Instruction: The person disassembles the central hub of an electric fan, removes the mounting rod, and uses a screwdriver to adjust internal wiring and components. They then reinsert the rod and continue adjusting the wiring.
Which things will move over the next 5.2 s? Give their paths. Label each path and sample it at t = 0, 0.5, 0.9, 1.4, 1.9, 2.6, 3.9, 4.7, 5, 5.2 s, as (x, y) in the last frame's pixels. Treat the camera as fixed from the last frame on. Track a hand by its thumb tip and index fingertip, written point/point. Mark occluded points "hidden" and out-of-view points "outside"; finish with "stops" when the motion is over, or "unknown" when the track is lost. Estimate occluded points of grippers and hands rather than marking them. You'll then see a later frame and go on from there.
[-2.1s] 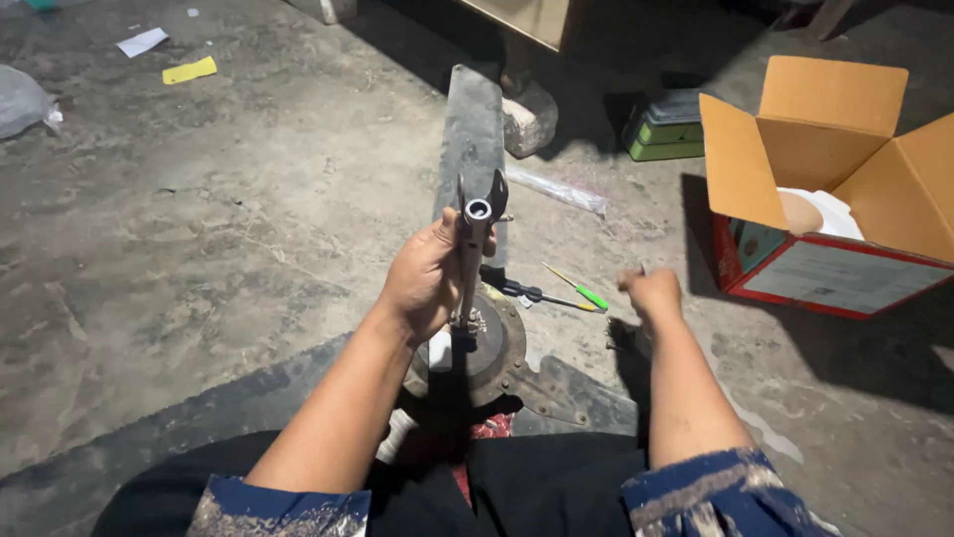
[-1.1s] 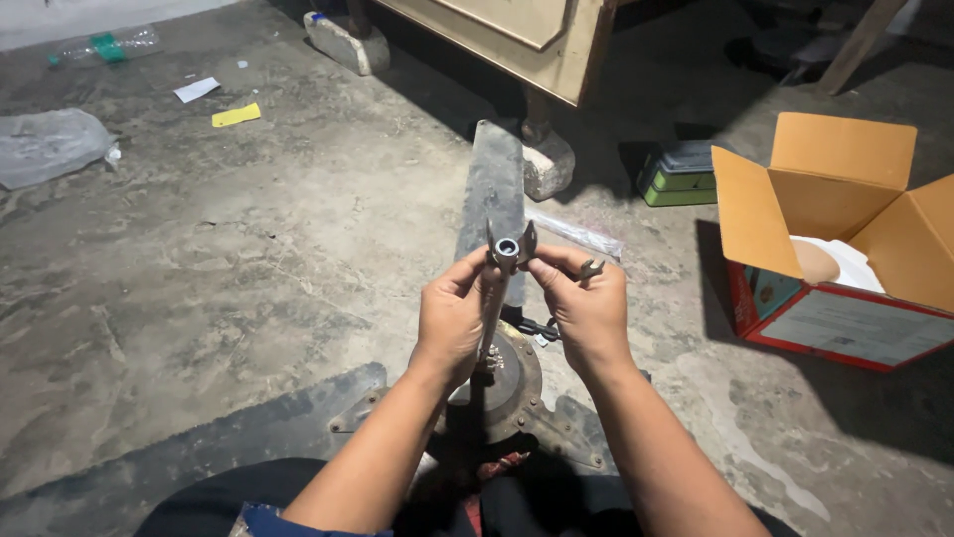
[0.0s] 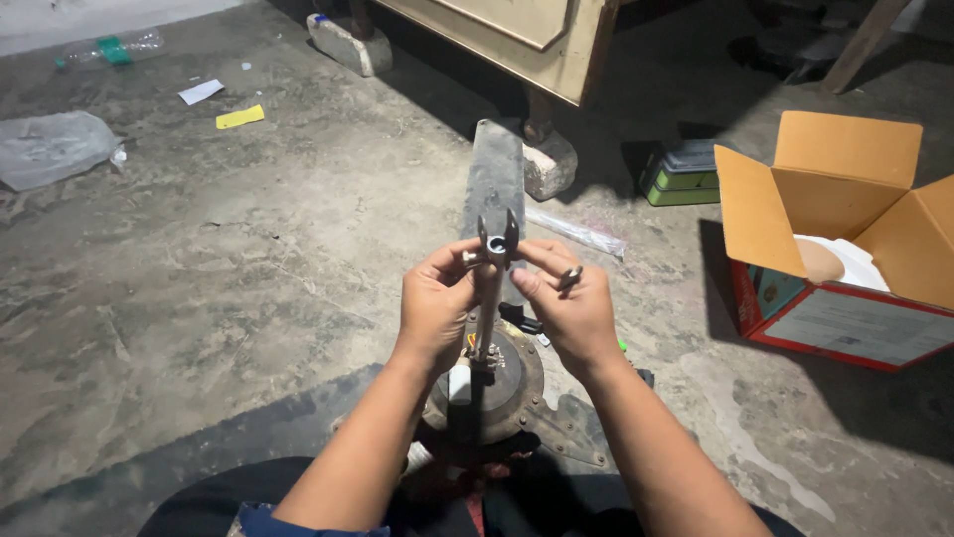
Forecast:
small steel wrench: (566, 283) (540, 289) (553, 279) (585, 264) (651, 362) (642, 360) (605, 394) (661, 343) (645, 348) (632, 351)
metal shackle plate: (511, 234) (493, 229) (507, 234) (545, 231) (659, 309) hidden hidden hidden hidden hidden
metal shackle plate with bolt: (483, 239) (473, 244) (480, 248) (491, 253) (459, 268) (548, 349) (567, 339) (658, 346) (645, 349) hidden
left hand: (487, 264)/(489, 243) (481, 268)/(468, 252) (482, 270)/(479, 259) (480, 261)/(480, 251) (446, 257)/(452, 252) (539, 345)/(542, 341) (539, 348)/(546, 354) (526, 390)/(489, 378) (484, 360)/(448, 359) (471, 366)/(452, 356)
right hand: (517, 276)/(510, 249) (499, 280)/(488, 244) (508, 267)/(496, 254) (549, 253)/(536, 260) (657, 314)/(649, 319) (619, 316)/(619, 309) (556, 353)/(558, 358) (646, 349)/(661, 356) (641, 358)/(662, 363) (645, 359)/(667, 362)

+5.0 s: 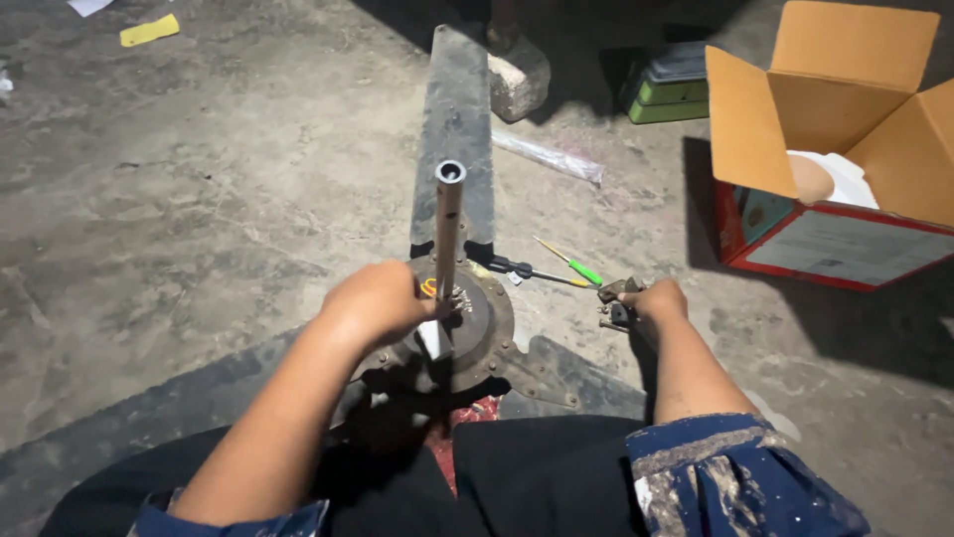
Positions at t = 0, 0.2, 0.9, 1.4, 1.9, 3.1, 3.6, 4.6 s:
small steel wrench: (627, 290) (614, 294) (554, 313) (531, 284) (473, 291) (465, 297) stops
metal shackle plate with bolt: (628, 291) hidden hidden hidden (616, 312) stops
left hand: (445, 314)/(407, 314) (432, 320)/(412, 310) (418, 318)/(415, 306) (435, 312)/(424, 297) (423, 306)/(438, 302) (418, 318)/(438, 308) (422, 317)/(440, 312) (433, 315)/(443, 307)
right hand: (623, 300)/(645, 304) (628, 301)/(650, 303) (545, 287)/(535, 290) (534, 276)/(531, 273) (482, 288)/(479, 279) (486, 279)/(493, 291) (461, 289)/(472, 297) (461, 285)/(472, 297)

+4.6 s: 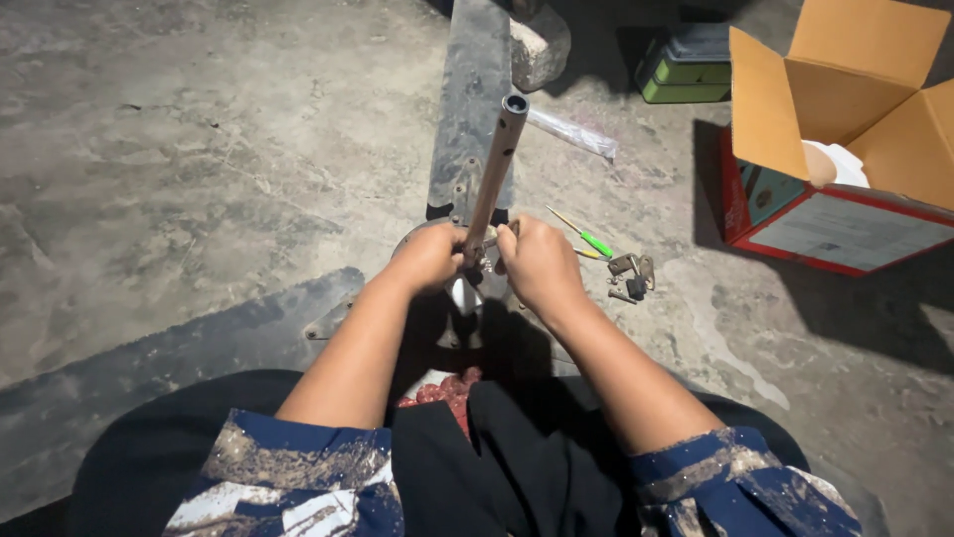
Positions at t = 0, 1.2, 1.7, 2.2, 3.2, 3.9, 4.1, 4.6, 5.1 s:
small steel wrench: (498, 239) (497, 259) (474, 284) (478, 281) (491, 276) (492, 264) (492, 274) (491, 271) (495, 260)
left hand: (460, 262)/(470, 255) (461, 250)/(465, 232) (460, 251)/(466, 234) (464, 250)/(471, 233) (464, 253)/(473, 231) (466, 255)/(474, 237) (465, 253)/(476, 231) (464, 253)/(470, 242) (452, 252)/(462, 233)
right hand: (500, 228)/(507, 242) (506, 269)/(492, 291) (466, 308)/(463, 312) (478, 301)/(467, 308) (492, 275)/(478, 295) (496, 253)/(491, 267) (493, 278)/(490, 291) (497, 287)/(499, 293) (510, 277)/(510, 268)

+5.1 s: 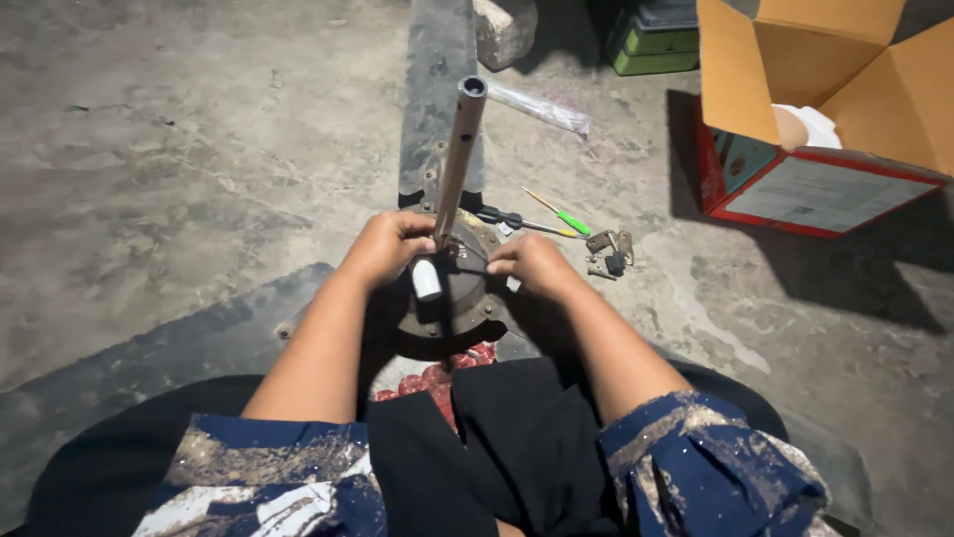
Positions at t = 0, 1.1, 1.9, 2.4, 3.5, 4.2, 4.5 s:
small steel wrench: (477, 255) (480, 221) (480, 251) (481, 270) (485, 230) (479, 261) (479, 229)
right hand: (493, 272)/(493, 263) (502, 210)/(508, 195) (510, 280)/(493, 259) (490, 276)/(479, 292) (506, 235)/(481, 215) (504, 259)/(487, 245) (497, 255)/(476, 217)

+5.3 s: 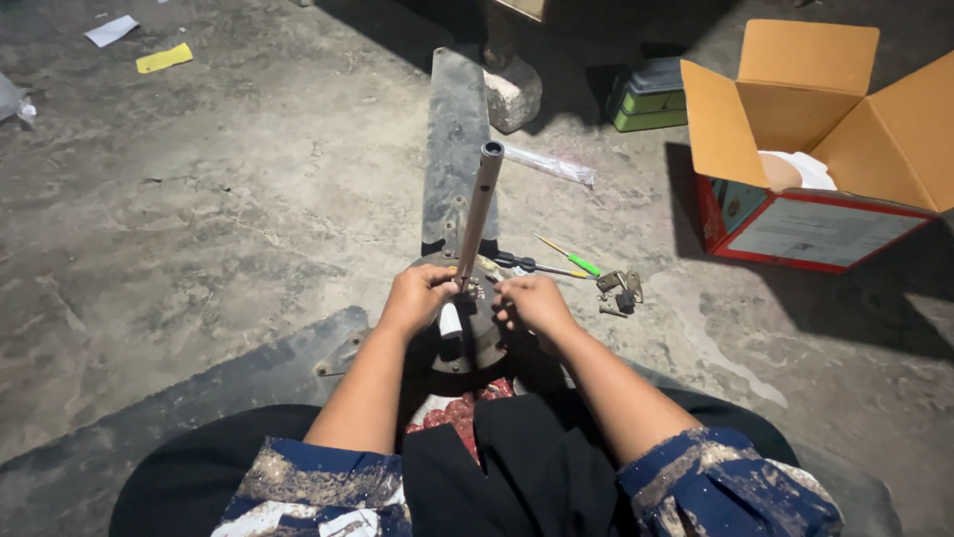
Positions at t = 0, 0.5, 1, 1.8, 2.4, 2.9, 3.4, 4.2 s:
small steel wrench: (501, 280) (484, 263) (488, 287) (487, 290) (543, 260) (617, 280) hidden hidden
right hand: (503, 285)/(492, 290) (484, 290)/(479, 280) (483, 277)/(481, 286) (480, 281)/(477, 293) (534, 271)/(536, 260) (617, 292)/(616, 280) (578, 253)/(577, 247) (504, 286)/(500, 275)

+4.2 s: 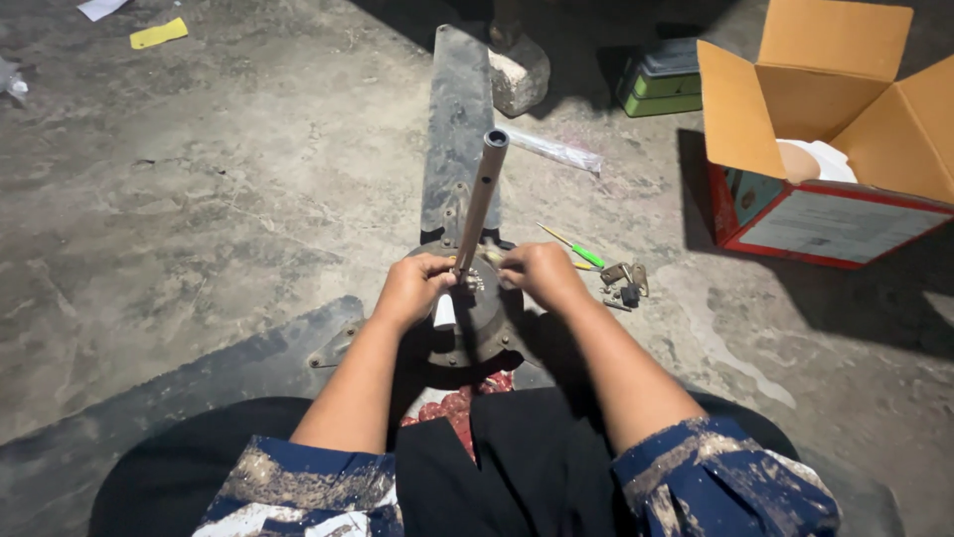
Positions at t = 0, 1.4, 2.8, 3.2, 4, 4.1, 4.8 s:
metal fan downrod: (480, 203) (480, 203) (480, 203) (482, 204) (541, 178) (575, 163) (679, 231)
left hand: (453, 280)/(456, 263) (509, 287)/(502, 283) (456, 269)/(455, 250) (472, 273)/(469, 252) (489, 261)/(457, 229) (490, 265)/(457, 233) (468, 307)/(442, 257)
right hand: (505, 276)/(502, 265) (523, 300)/(517, 287) (611, 231)/(624, 217) (490, 269)/(490, 240) (495, 228)/(498, 221) (525, 221)/(530, 213) (686, 258)/(696, 251)

